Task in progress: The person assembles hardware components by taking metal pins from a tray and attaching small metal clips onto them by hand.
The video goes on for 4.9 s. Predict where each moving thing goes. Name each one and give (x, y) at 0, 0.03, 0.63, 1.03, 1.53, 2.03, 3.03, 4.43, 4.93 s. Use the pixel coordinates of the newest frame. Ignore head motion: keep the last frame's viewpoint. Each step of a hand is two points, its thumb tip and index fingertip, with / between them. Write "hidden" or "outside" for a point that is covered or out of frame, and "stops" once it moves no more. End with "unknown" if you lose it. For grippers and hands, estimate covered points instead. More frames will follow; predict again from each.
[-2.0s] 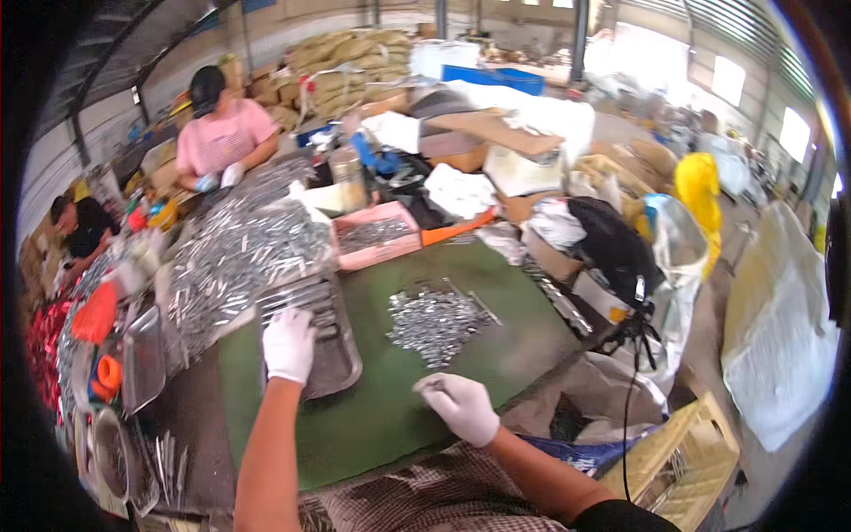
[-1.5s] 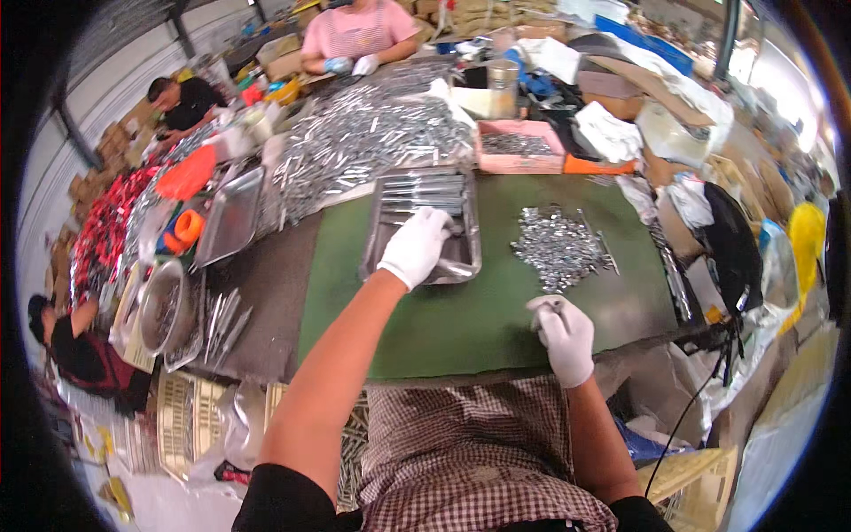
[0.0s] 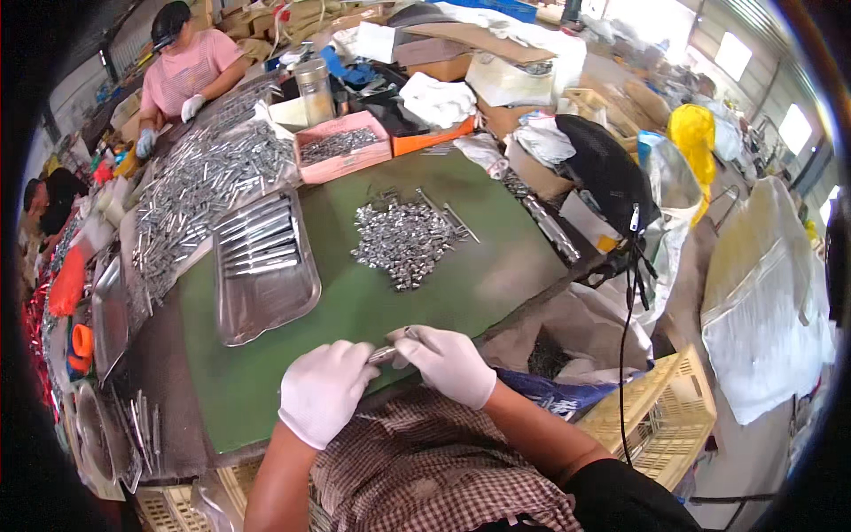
long silver metal tube with thin tail: (372, 359) (375, 360) (339, 374) (378, 355) (394, 353) (373, 363) (379, 360) (405, 340) (364, 363)
small dark metal hand tool: (411, 334) (411, 336) (411, 348) (423, 335) (446, 329) (448, 252) (442, 279) (424, 335) (421, 328)
short silver metal sleeve: (388, 352) (390, 353) (393, 348) (396, 345) (409, 346) (421, 332) (424, 328) (414, 335) hidden
left hand: (375, 373)/(370, 357) (371, 376)/(366, 360) (361, 377)/(374, 357) (366, 368)/(373, 344) (378, 369)/(385, 352) (397, 352)/(402, 336) (407, 349)/(405, 337) (404, 357)/(402, 339) (393, 352)/(399, 330)
right hand: (404, 339)/(398, 338) (402, 342)/(397, 344) (390, 359)/(403, 354) (403, 351)/(403, 340) (426, 339)/(423, 331) (453, 259)/(447, 247) (437, 284)/(438, 275) (415, 341)/(422, 331) (415, 281)/(402, 313)

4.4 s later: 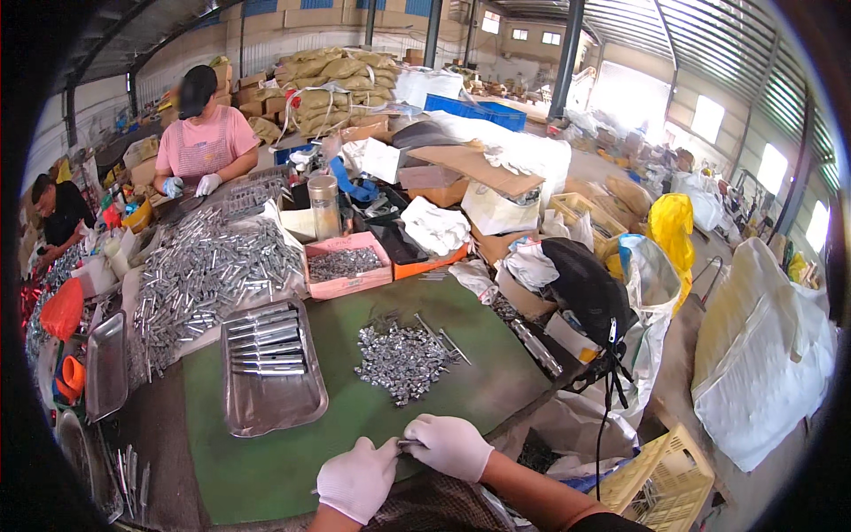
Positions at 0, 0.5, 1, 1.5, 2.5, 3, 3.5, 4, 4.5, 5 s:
long silver metal tube with thin tail: (396, 447) (358, 466) (355, 470) (359, 461) (358, 464) (387, 439) (381, 445) (365, 448) (367, 446) (394, 443)
small dark metal hand tool: (414, 443) (411, 437) (409, 431) (419, 412) (405, 443) (403, 429) (419, 424) (435, 418) stops
short silver metal sleeve: (404, 443) hidden hidden hidden hidden hidden hidden (415, 425) (414, 419) hidden
left hand: (396, 462)/(393, 447) (386, 458)/(391, 439) (384, 462)/(384, 445) (391, 453)/(384, 444) (391, 455)/(379, 449) (387, 454)/(388, 434) (396, 440)/(393, 431) (408, 436)/(401, 431) (403, 437)/(403, 422) (417, 422)/(419, 402)
right hand: (406, 448)/(412, 440) (406, 399)/(394, 425) (403, 411)/(398, 437) (428, 382)/(410, 419) (398, 442)/(395, 438) (393, 435)/(397, 426) (399, 433)/(406, 426) (418, 426)/(419, 424) (422, 417)/(420, 413) (435, 395)/(422, 384)

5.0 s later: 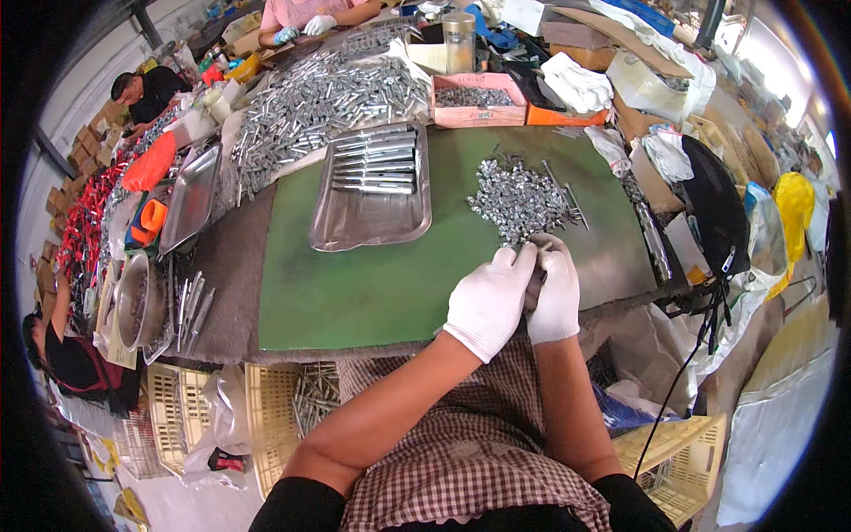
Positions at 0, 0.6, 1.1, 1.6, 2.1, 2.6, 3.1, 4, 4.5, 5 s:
long silver metal tube with thin tail: (485, 293) (481, 287) (514, 270) (501, 291) (459, 312) (454, 308) (481, 300) (471, 293) (487, 271) (541, 242)
small dark metal hand tool: (540, 273) (546, 259) (566, 259) (556, 284) (541, 299) (569, 293) (570, 285) (576, 242) (583, 260) (599, 269)
slender metal wire pin: hidden hidden hidden hidden hidden (522, 288) (535, 280) hidden hidden (536, 198)
short silver metal sleeve: hidden hidden (530, 263) (515, 287) (514, 297) (507, 293) (519, 288) (516, 272) (530, 264) (560, 234)
left hand: (517, 277)/(526, 254) (511, 268)/(514, 249) (506, 281)/(506, 269) (498, 299)/(506, 275) (497, 307)/(497, 296) (492, 305)/(493, 293) (483, 310)/(492, 288) (481, 304)/(490, 274) (497, 279)/(501, 256) (566, 241)/(561, 245)
right hand: (544, 252)/(534, 237) (531, 251)/(529, 238) (556, 259)/(551, 245) (538, 291)/(535, 278) (525, 298)/(526, 285) (547, 294)/(543, 283) (534, 287)/(536, 276) (561, 239)/(555, 227) (555, 257)/(551, 253) (575, 256)/(575, 252)

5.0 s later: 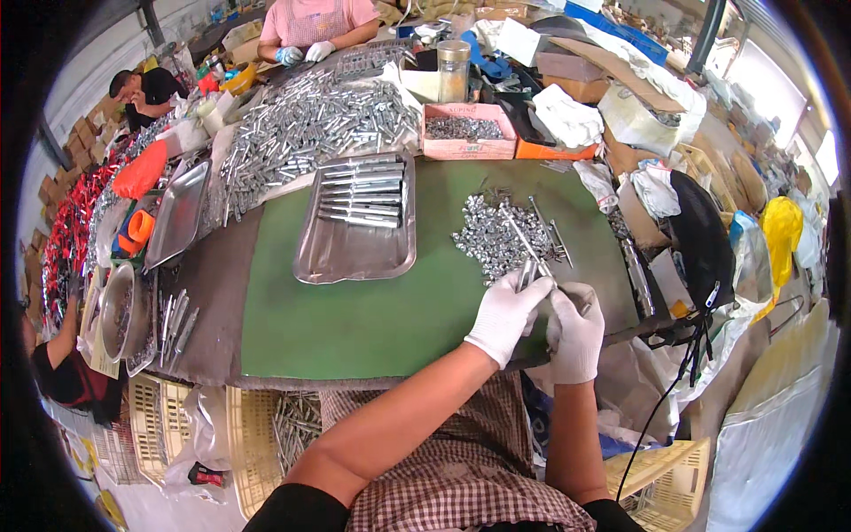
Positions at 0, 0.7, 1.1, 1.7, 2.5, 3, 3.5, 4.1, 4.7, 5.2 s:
long silver metal tube with thin tail: (524, 279) (517, 286) (518, 285) (520, 284) (541, 265) (274, 452) (258, 441) (252, 414) (334, 328) hidden
small dark metal hand tool: (581, 306) (599, 282) (608, 267) (589, 279) hidden hidden hidden hidden (532, 347) (531, 334)
thin metal pin with head: (561, 243) (558, 221) (585, 248) (574, 260) hidden hidden hidden hidden hidden hidden
slender metal wire pin: (521, 235) (561, 240) (558, 246) (557, 242) hidden hidden hidden (569, 244) stops
left hand: (550, 279)/(544, 283) (544, 282)/(540, 281) (544, 280)/(540, 285) (545, 280)/(542, 287) (568, 267)/(564, 273) (269, 439)/(275, 440) (250, 424)/(254, 429) (253, 409)/(275, 399) (372, 330)/(371, 297) (281, 182)/(285, 175)
right hand: (558, 293)/(558, 289) (564, 236)/(577, 231) (585, 254)/(582, 248) (573, 265)/(570, 260) (607, 237)/(614, 229) (616, 258)/(613, 246) (617, 256)/(615, 241) (600, 299)/(593, 292) (519, 338)/(517, 331) (522, 326)/(524, 310)

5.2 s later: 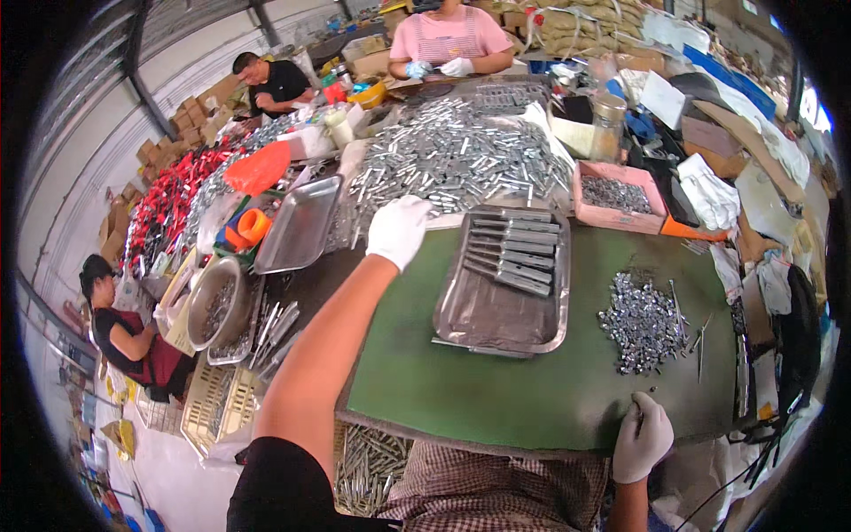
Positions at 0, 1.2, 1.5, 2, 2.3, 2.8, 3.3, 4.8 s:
long silver metal tube with thin tail: hidden (482, 342) (482, 342) (482, 342) (482, 342) (482, 342) (482, 342) (499, 353)
small dark metal hand tool: (638, 419) (655, 423) (649, 419) (646, 416) (674, 366) (652, 411) hidden (629, 427)
left hand: (423, 217)/(427, 209) (597, 415)/(604, 404) (599, 419)/(603, 411) (601, 416)/(602, 410) (600, 415)/(602, 409) (600, 417)/(603, 410) (603, 417)/(601, 410) (486, 366)/(484, 346)
right hand: (633, 409)/(640, 395) (656, 417)/(659, 411) (650, 430)/(652, 415) (646, 426)/(648, 409) (666, 368)/(666, 363) (641, 412)/(637, 404) (627, 414)/(622, 402) (622, 428)/(624, 405)

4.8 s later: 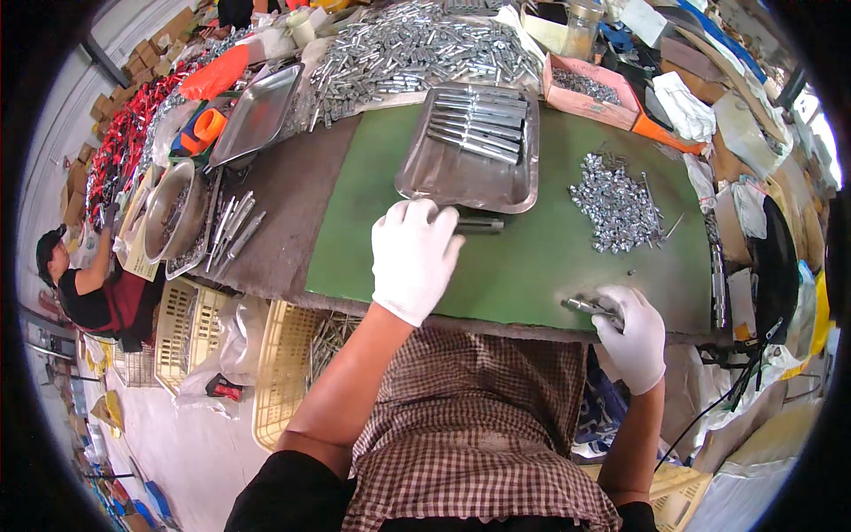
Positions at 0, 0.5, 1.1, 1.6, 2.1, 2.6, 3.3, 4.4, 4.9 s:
long silver metal tube with thin tail: (468, 225) (567, 310) (577, 327) (585, 332) (584, 330) (576, 339) (559, 293) (531, 297) (531, 297)
small dark metal hand tool: (610, 318) (715, 318) (665, 344) (663, 346) (660, 344) (642, 369) (626, 305) (631, 261) (610, 304)
short silver metal sleeve: (580, 306) (723, 265) (657, 302) (643, 329) (635, 324) (607, 341) (589, 300) (589, 297) (583, 297)
left hand: (454, 241)/(452, 217) (559, 319)/(573, 299) (586, 346)/(585, 318) (594, 353)/(593, 323) (592, 352)/(587, 279) (587, 384)/(593, 303) (558, 310)/(566, 284) (561, 301)/(568, 293) (564, 302)/(569, 292)
right hand: (603, 319)/(604, 292) (702, 285)/(702, 253) (637, 319)/(645, 292) (622, 342)/(630, 314) (612, 343)/(626, 300) (592, 359)/(605, 326) (617, 301)/(594, 293) (627, 261)/(633, 253) (595, 307)/(601, 298)

